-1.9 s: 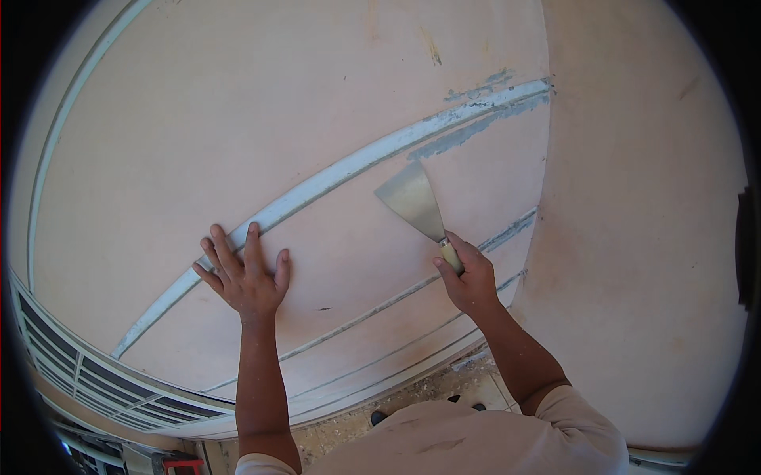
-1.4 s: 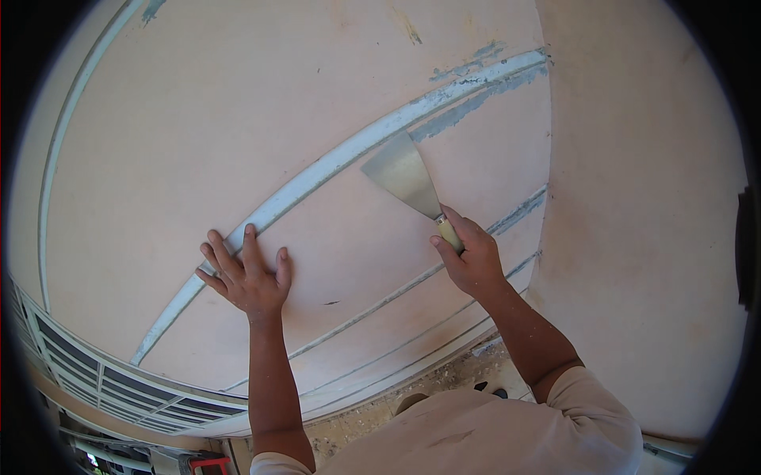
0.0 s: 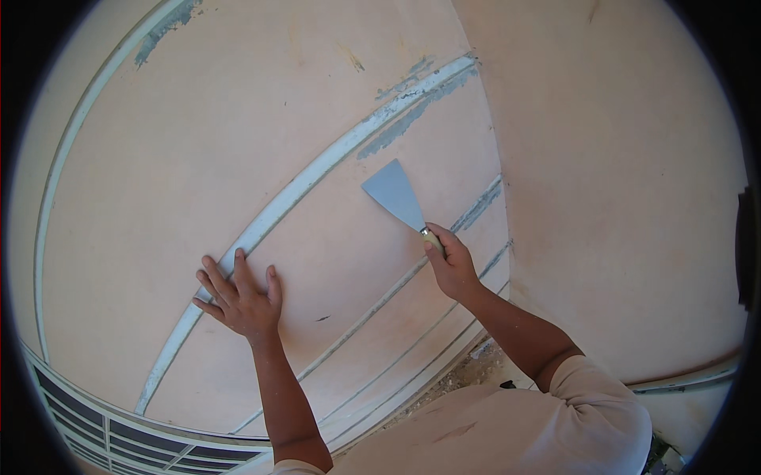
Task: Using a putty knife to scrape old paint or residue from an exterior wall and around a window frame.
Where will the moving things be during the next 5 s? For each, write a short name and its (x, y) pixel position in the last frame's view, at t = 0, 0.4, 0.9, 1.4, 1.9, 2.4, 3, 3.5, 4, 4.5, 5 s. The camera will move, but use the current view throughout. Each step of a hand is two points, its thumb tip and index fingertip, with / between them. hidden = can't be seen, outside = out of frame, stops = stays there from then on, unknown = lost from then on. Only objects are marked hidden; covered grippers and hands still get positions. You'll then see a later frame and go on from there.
putty knife with wooden handle: (402, 203) (391, 202) (375, 256) (354, 276) (345, 269) (349, 287) (359, 293) (427, 251) (452, 211) (468, 192) (477, 191)
left hand: (265, 266)/(237, 251) (266, 265)/(237, 250) (277, 259)/(255, 244) (229, 298)/(203, 280) (234, 300)/(206, 280) (239, 298)/(211, 278) (231, 293)/(207, 275) (276, 261)/(245, 239) (314, 195)/(270, 181) (310, 202)/(264, 184) (305, 204)/(258, 188)
right hand: (429, 244)/(428, 223) (418, 244)/(416, 225) (389, 296)/(388, 277) (371, 309)/(367, 302) (363, 314)/(362, 299) (366, 325)/(361, 320) (379, 327)/(375, 334) (454, 284)/(447, 290) (475, 237)/(465, 243) (486, 219)/(473, 227) (492, 218)/(479, 227)

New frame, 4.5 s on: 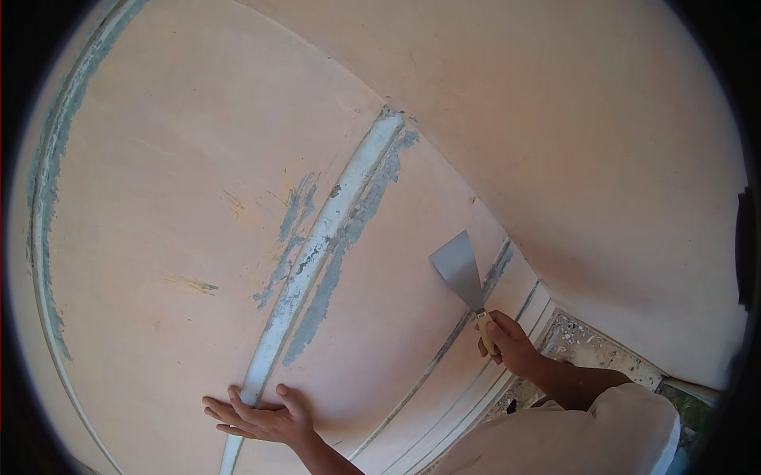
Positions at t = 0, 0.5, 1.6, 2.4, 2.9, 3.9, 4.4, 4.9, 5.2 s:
putty knife with wooden handle: (464, 280) (478, 266) (522, 213) (682, 366) hidden hidden hidden hidden hidden
left hand: (276, 386)/(227, 387) (273, 386)/(226, 388) (266, 427)/(241, 397) (307, 435)/(297, 440) (632, 376)/(690, 397) unknown
right hand: (490, 316)/(477, 324) (501, 300)/(488, 311) (550, 282)/(553, 267) (659, 427)/(673, 417) (689, 420)/(694, 413) unknown

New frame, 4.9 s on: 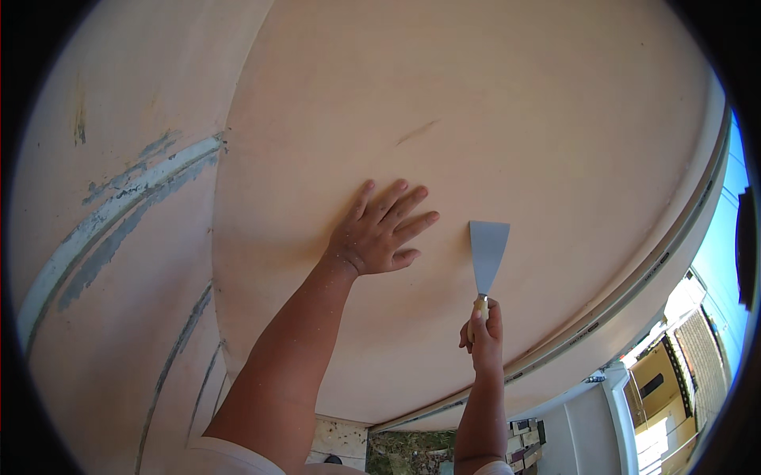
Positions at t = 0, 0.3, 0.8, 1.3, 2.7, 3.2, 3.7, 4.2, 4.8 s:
putty knife with wooden handle: (486, 261) (483, 226) (472, 177) (458, 152) (285, 76) (324, 90) (480, 389) (473, 396) (507, 304)
left hand: (413, 249)/(433, 212) (417, 246)/(436, 210) (416, 245)/(433, 209) (416, 245)/(436, 209) (419, 249)/(434, 214) (418, 244)/(437, 211) (410, 247)/(432, 213) (450, 245)/(486, 227) (591, 265)/(603, 248)
right hand: (478, 305)/(476, 301) (500, 271)/(501, 266) (510, 222)/(516, 216) (507, 201)/(513, 194) (324, 93)/(340, 80) (376, 120)/(390, 110) (475, 413)/(470, 415) (475, 427)/(473, 426) (501, 347)/(504, 338)

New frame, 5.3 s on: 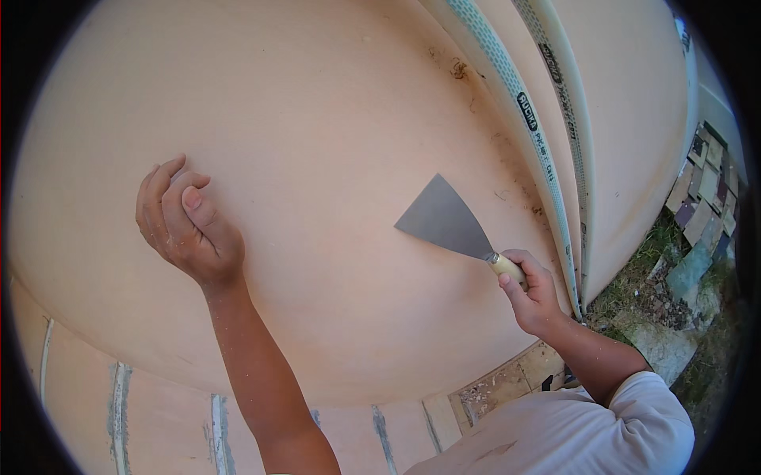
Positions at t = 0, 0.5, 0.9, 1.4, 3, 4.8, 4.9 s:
putty knife with wooden handle: (454, 227) (481, 165) (458, 167) (453, 162) (405, 293) (377, 342) (352, 333)
left hand: (185, 189)/(202, 186) (213, 159)/(189, 149) (231, 159)/(188, 125) (236, 163)/(197, 125) (178, 311)/(141, 319) unknown
right hand: (498, 274)/(494, 260) (509, 239)/(501, 227) (504, 238)/(495, 220) (503, 227)/(495, 207) (430, 332)/(432, 322) (398, 373)/(402, 370) (376, 367)/(381, 363)

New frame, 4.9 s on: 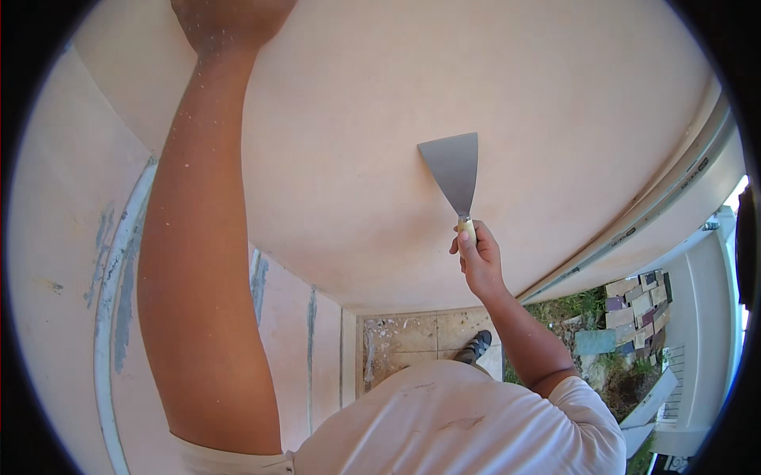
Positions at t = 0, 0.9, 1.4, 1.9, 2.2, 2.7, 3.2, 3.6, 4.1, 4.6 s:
putty knife with wooden handle: (455, 179) outside hidden hidden hidden (648, 19) hidden hidden hidden hidden
right hand: (463, 231)/(457, 231) outside unknown

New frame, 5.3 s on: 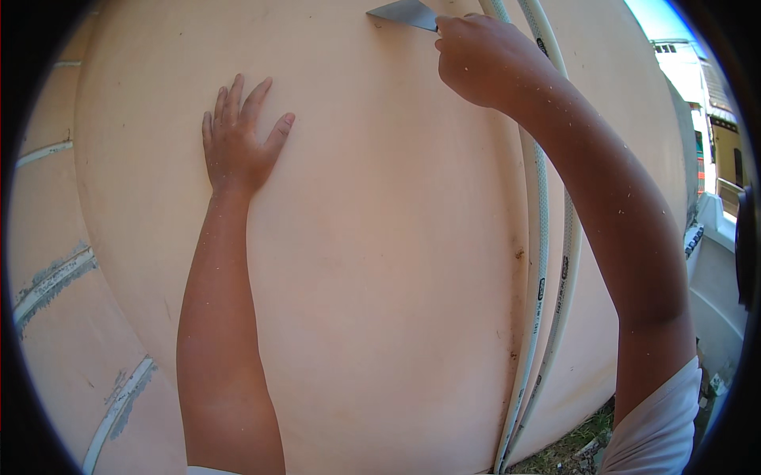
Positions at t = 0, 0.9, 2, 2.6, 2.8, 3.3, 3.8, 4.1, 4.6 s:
putty knife with wooden handle: (408, 14) (408, 0) (302, 1) (337, 301) (333, 304) (349, 337) (380, 372) (355, 319) (374, 289)
left hand: (287, 115)/(265, 79) (282, 114)/(262, 81) (278, 149)/(273, 132) (225, 235)/(210, 218) (222, 233)/(210, 217) (219, 232)/(206, 212) (218, 231)/(206, 209) unknown
right hand: (457, 51)/(454, 46) (451, 35)/(447, 29) (343, 15)/(342, 2) (365, 351)/(350, 327) (364, 353)/(350, 331) (371, 377)/(360, 359) (389, 401)/(385, 387) (373, 367)/(367, 348) (390, 341)/(387, 314)

